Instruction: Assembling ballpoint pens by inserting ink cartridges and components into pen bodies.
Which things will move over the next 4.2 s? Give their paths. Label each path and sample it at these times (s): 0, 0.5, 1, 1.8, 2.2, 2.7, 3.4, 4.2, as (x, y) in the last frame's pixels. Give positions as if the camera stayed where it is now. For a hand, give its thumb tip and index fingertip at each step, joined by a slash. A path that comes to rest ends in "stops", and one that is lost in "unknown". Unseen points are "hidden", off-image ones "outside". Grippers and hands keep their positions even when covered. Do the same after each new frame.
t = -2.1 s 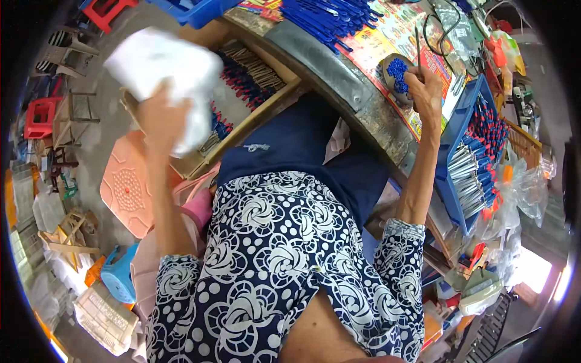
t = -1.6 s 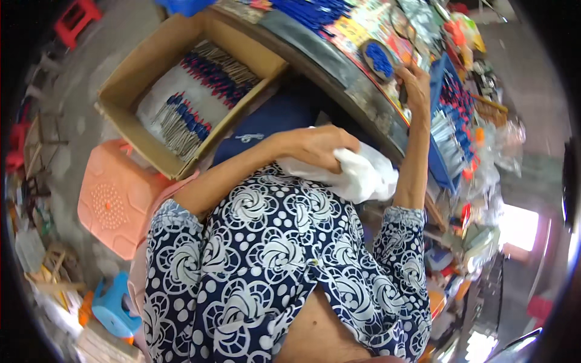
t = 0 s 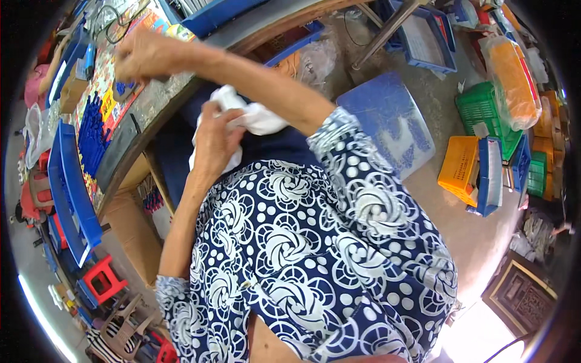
white plastic sheet: (238, 118) (289, 75) hidden hidden hidden hidden hidden hidden
metal rod tool with dark cylindrical head: (150, 62) outside (184, 14) (130, 63) (123, 62) (120, 66) stops
left hand: (241, 131)/(242, 114) (291, 70)/(296, 66) (259, 94)/(263, 84) (124, 155)/(124, 143) (108, 105)/(111, 94) (112, 86)/(114, 82) (108, 89)/(108, 84) (110, 86)/(113, 80)
right hand: (120, 80)/(128, 81) outside (164, 5)/(166, 8) (118, 66)/(120, 65) (117, 74)/(119, 74) (112, 78)/(113, 77) stops

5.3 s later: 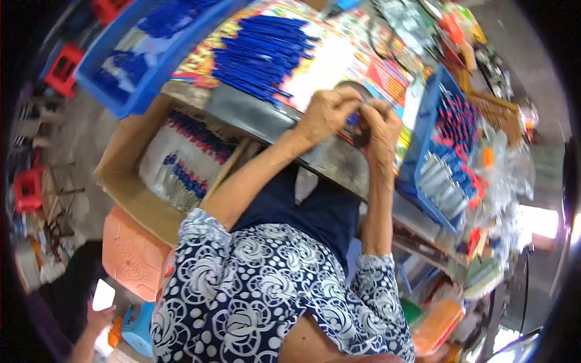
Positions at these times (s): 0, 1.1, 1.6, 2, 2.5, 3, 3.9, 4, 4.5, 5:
metal rod tool with dark cylindrical head: (372, 123) (387, 119) (384, 116) (385, 117) (387, 120) (365, 119) (366, 138) (366, 137) (354, 145) (341, 138)
long blue plastic pen part: hidden hidden hidden (188, 14) (280, 7) (325, 121) (330, 134) (329, 133) (316, 126) (311, 133)
left hand: (354, 103)/(358, 102) (181, 20)/(185, 17) (191, 28)/(193, 25) (182, 17)/(180, 16) (261, 29)/(265, 32) (312, 136)/(313, 131) (332, 139)/(337, 131) (330, 139)/(334, 130) (314, 135)/(319, 125) (312, 138)/(315, 131)
right hand: (362, 106)/(361, 107) (375, 106)/(374, 112) (370, 110)/(370, 113) (371, 109)/(371, 112) (382, 106)/(376, 104) (353, 110)/(350, 108) (354, 127)/(350, 120) (353, 127)/(349, 119) (339, 132)/(336, 133) (322, 132)/(321, 134)

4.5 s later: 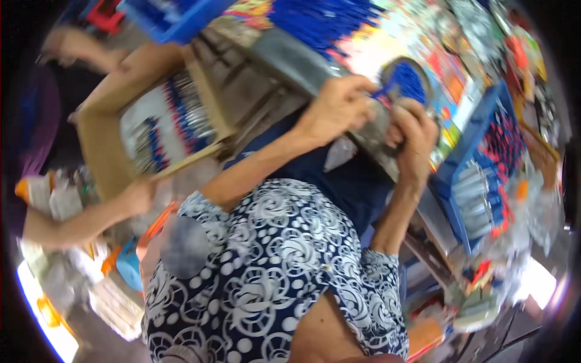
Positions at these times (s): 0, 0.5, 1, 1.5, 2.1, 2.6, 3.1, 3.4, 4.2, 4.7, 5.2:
metal rod tool with dark cylindrical head: (410, 127) (398, 116) (397, 114) (402, 115) (399, 112) (402, 110) (399, 108) (399, 106) (392, 107) (392, 95) (400, 99)
long blue plastic pen part: (374, 95) (367, 101) (367, 100) (372, 103) (368, 103) (370, 101) (367, 101) (367, 99) (361, 99) (335, 108) (334, 109)
left hand: (371, 104)/(377, 95) (368, 106)/(371, 101) (369, 108)/(373, 101) (375, 109)/(378, 105) (369, 108)/(371, 104) (372, 108)/(376, 102) (370, 108)/(371, 103) (368, 105)/(369, 101) (357, 108)/(365, 102) (333, 116)/(331, 97) (332, 114)/(328, 99)
right hand: (398, 108)/(394, 108) (380, 103)/(377, 105) (380, 102)/(377, 104) (386, 104)/(385, 107) (381, 105)/(382, 109) (383, 102)/(384, 106) (381, 102)/(382, 106) (380, 99)/(382, 105) (378, 95)/(375, 99) (380, 92)/(376, 82) (366, 92)/(371, 80)

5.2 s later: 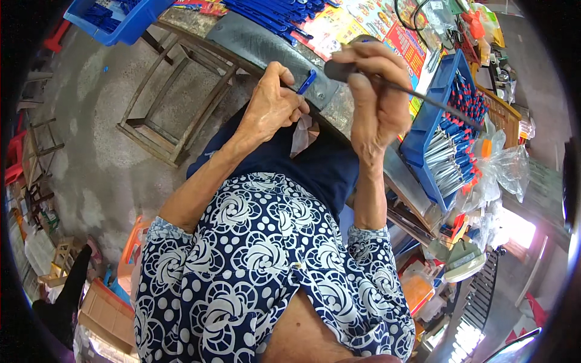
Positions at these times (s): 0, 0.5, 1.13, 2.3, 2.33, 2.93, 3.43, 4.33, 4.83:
metal rod tool with dark cylindrical head: (374, 80) (399, 83) (355, 78) (358, 82) (358, 82) (360, 82) (362, 83) (359, 76) (340, 89)
long blue plastic pen part: (299, 93) (297, 93) (321, 79) (327, 80) (327, 80) (330, 81) (334, 84) (290, 107) (287, 114)
left hand: (297, 97)/(291, 83) (303, 86)/(301, 77) (319, 82)/(325, 73) (334, 85)/(333, 77) (334, 85)/(333, 77) (339, 85)/(338, 79) (341, 91)/(340, 84) (295, 99)/(303, 106) (296, 101)/(304, 110)
right hand: (339, 74)/(344, 62) (395, 74)/(392, 66) (345, 69)/(336, 68) (345, 77)/(341, 69) (344, 78)/(341, 69) (339, 80)/(342, 72) (341, 84)/(345, 78) (345, 78)/(341, 63) (324, 90)/(326, 77)

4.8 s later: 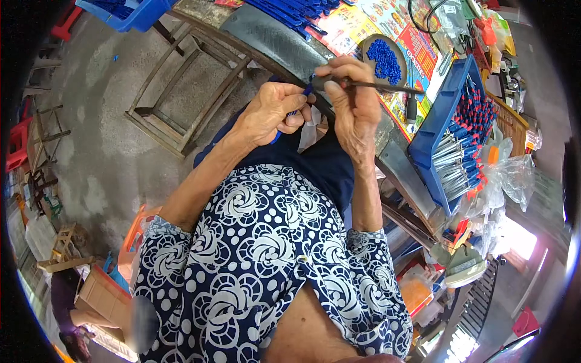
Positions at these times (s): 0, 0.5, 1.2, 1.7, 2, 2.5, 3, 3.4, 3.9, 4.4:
metal rod tool with dark cylindrical head: (350, 83) (373, 98) (388, 87) (414, 78) (399, 71) (385, 66) (383, 71) (387, 63) (395, 73) (402, 62)
long blue plastic pen part: (296, 107) (299, 100) (302, 93) (278, 4) outside hidden hidden hidden hidden hidden
left hand: (306, 95)/(313, 103) (304, 99)/(310, 98) (309, 89)/(311, 98) (298, 10)/(299, 15) outside outside outside outside outside outside
right hand: (334, 84)/(337, 70) (353, 90)/(360, 81) (375, 81)/(376, 69) (408, 72)/(407, 69) (394, 73)/(394, 70) (380, 72)/(382, 72) (381, 73)/(388, 78) (384, 69)/(389, 74) (390, 72)/(390, 76) (386, 67)/(382, 67)

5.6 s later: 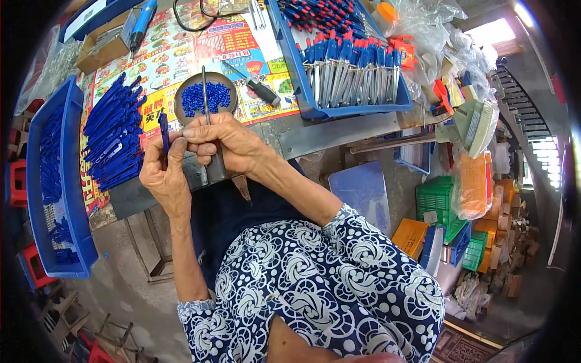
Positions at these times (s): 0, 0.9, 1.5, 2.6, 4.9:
metal rod tool with dark cylindrical head: (210, 132) (211, 137) (222, 121) (213, 127) (194, 156)
long blue plastic pen part: (165, 141) (166, 145) (187, 146) (190, 152) (192, 197)
left hand: (179, 137)/(177, 135) (180, 146)/(182, 148) (183, 151)/(189, 137) (194, 161)/(194, 149) (192, 199)/(187, 195)
right hand: (188, 130)/(192, 135) (190, 145)/(191, 148) (205, 133)/(206, 135) (197, 136)/(199, 139) (183, 173)/(178, 171)

